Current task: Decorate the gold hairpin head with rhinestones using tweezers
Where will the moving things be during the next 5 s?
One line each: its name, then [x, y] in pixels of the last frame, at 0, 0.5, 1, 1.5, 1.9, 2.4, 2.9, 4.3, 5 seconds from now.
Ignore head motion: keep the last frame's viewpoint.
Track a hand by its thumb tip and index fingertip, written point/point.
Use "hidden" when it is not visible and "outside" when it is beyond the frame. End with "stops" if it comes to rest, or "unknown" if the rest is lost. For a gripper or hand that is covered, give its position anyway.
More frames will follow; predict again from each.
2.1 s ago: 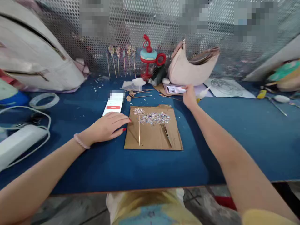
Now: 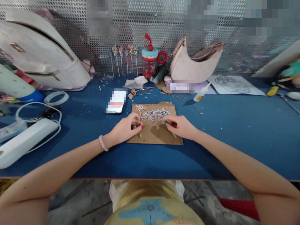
gold hairpin with jeweled head: [141, 119] [143, 122] [141, 121] [141, 121] [138, 121] [137, 121] [137, 121] [136, 118] [138, 129]
metal tweezers: [171, 129] [171, 122] [171, 117] [170, 118] [171, 120] [168, 120] [168, 120] [166, 119] [166, 119]
left hand: [142, 127]/[139, 122] [146, 128]/[140, 126] [144, 127]/[142, 123] [143, 127]/[145, 115] [139, 116]/[142, 115] [138, 115]/[136, 119] [140, 116]/[138, 119] [138, 115]/[136, 117] [141, 127]/[144, 125]
right hand: [168, 126]/[163, 124] [167, 122]/[166, 116] [164, 119]/[165, 118] [163, 121]/[163, 119] [164, 120]/[163, 118] [163, 122]/[163, 120] [164, 121]/[163, 122] [162, 120]/[162, 122] [161, 120]/[161, 122]

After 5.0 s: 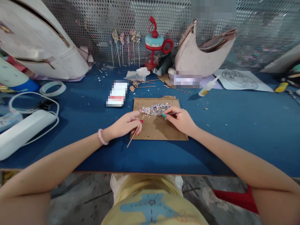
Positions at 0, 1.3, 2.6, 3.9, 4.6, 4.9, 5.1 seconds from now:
gold hairpin with jeweled head: [140, 124] [142, 124] [140, 123] [143, 134] [144, 137] stops
metal tweezers: [170, 114] [170, 112] [179, 109] [180, 119] [179, 128] [176, 129] [177, 130]
left hand: [144, 122]/[146, 119] [145, 121]/[148, 120] [144, 121]/[147, 116] [149, 131]/[153, 127] [150, 135]/[153, 132] stops
right hand: [164, 115]/[165, 116] [167, 114]/[166, 116] [172, 111]/[173, 112] [173, 119]/[172, 121] [171, 129]/[170, 131] [168, 129]/[168, 132] [169, 130]/[168, 132]

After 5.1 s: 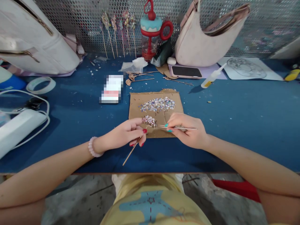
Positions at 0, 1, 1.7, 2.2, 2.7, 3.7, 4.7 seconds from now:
gold hairpin with jeweled head: [141, 136] [141, 136] [141, 135] [141, 136] [137, 129] [139, 129] [136, 130]
metal tweezers: [177, 128] [177, 127] [176, 129] [177, 129] [188, 101] [183, 100] [186, 100]
left hand: [146, 134]/[153, 128] [147, 132]/[153, 128] [147, 132]/[154, 127] [147, 132]/[154, 126] [144, 125]/[148, 119] [143, 127]/[147, 126] [141, 123]/[143, 125]
right hand: [168, 128]/[167, 131] [167, 128]/[167, 130] [167, 129]/[166, 132] [168, 129]/[167, 132] [178, 102]/[178, 103] stops

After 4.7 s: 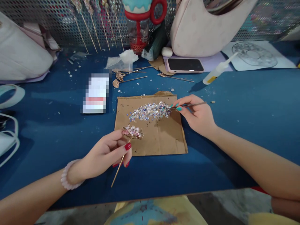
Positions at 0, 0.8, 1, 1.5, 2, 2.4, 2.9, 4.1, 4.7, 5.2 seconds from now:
gold hairpin with jeweled head: [126, 150] [141, 149] [141, 148] [140, 146] [141, 146] [141, 146] [142, 146] [140, 147] [137, 146] [136, 147]
metal tweezers: [187, 106] [180, 108] [182, 110] [182, 112] [181, 114] [181, 114] [181, 114] [190, 141] [188, 145] [188, 152]
left hand: [131, 142]/[136, 140] [148, 144]/[153, 143] [147, 142]/[153, 141] [147, 139]/[154, 137] [147, 138]/[154, 136] [147, 139]/[153, 136] [147, 140]/[150, 139] [146, 142]/[153, 139] [145, 141]/[155, 138] [147, 143]/[150, 144]
right hand: [176, 105]/[176, 107] [172, 110]/[171, 112] [173, 111]/[172, 113] [173, 113]/[172, 115] [173, 114]/[171, 117] [173, 116]/[171, 117] [173, 115]/[172, 117] [174, 141]/[177, 144] [173, 145]/[175, 146] [173, 154]/[176, 155]

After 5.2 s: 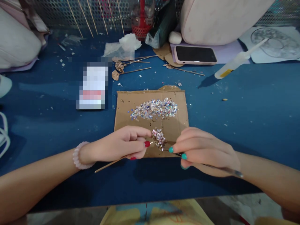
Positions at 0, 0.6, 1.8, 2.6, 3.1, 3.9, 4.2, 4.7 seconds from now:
gold hairpin with jeweled head: [138, 150] [137, 149] [137, 149] [137, 149] [137, 149] [145, 148] [145, 148] [145, 145]
metal tweezers: [202, 163] [200, 163] [200, 162] [201, 164] [201, 164] [194, 109] stops
left hand: [150, 146]/[154, 147] [152, 143]/[154, 147] [149, 142]/[151, 148] [151, 141]/[151, 147] [150, 140]/[153, 144] [152, 140]/[159, 133] [151, 139]/[161, 134] [150, 139]/[162, 131]
right hand: [183, 164]/[186, 164] [182, 163]/[182, 164] [179, 163]/[183, 163] [180, 162]/[182, 164] [181, 163]/[184, 163] [183, 109]/[180, 111] [182, 110]/[179, 112] [183, 108]/[180, 111]

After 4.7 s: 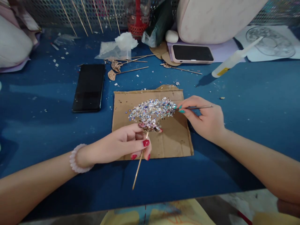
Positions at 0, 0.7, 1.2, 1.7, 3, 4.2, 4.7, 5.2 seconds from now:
metal tweezers: [192, 108] [194, 106] [192, 106] [192, 106] [191, 107] [186, 113] [189, 111] [187, 100]
right hand: [182, 107]/[178, 110] [182, 106]/[180, 108] [182, 107]/[179, 108] [182, 106]/[180, 109] [180, 106]/[177, 109] [175, 111]/[172, 116] [178, 109]/[174, 114] [176, 100]/[173, 102]

